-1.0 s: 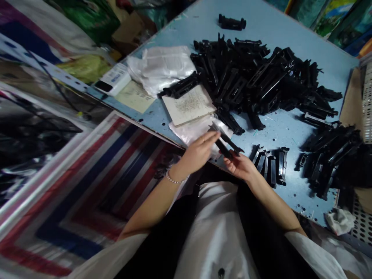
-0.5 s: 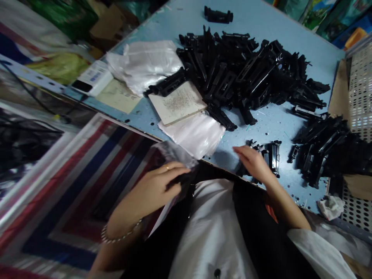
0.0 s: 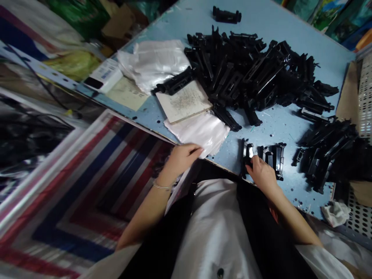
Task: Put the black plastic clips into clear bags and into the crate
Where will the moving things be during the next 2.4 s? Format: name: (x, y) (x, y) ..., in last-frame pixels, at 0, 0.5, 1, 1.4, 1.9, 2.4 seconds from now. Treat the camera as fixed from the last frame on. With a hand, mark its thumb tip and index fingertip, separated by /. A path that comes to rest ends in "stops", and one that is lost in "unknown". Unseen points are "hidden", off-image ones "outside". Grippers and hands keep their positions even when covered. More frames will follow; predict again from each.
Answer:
pair of black plastic clips: (249, 156) (237, 151) (222, 141) (189, 155) hidden hidden
clear plastic bag: (201, 133) (208, 136) (217, 137) (188, 151) hidden hidden
pair of black plastic clips: (266, 157) (266, 157) (266, 157) (266, 157) (263, 164) (233, 153)
left hand: (201, 151)/(201, 153) (204, 133)/(203, 133) (213, 162)/(229, 152) (189, 178)/(197, 169) (196, 148)/(196, 149) (205, 132)/(204, 132)
right hand: (248, 167)/(252, 163) (239, 159)/(237, 161) (222, 150)/(220, 153) (245, 167)/(242, 160) (267, 175)/(269, 176) (235, 165)/(236, 168)

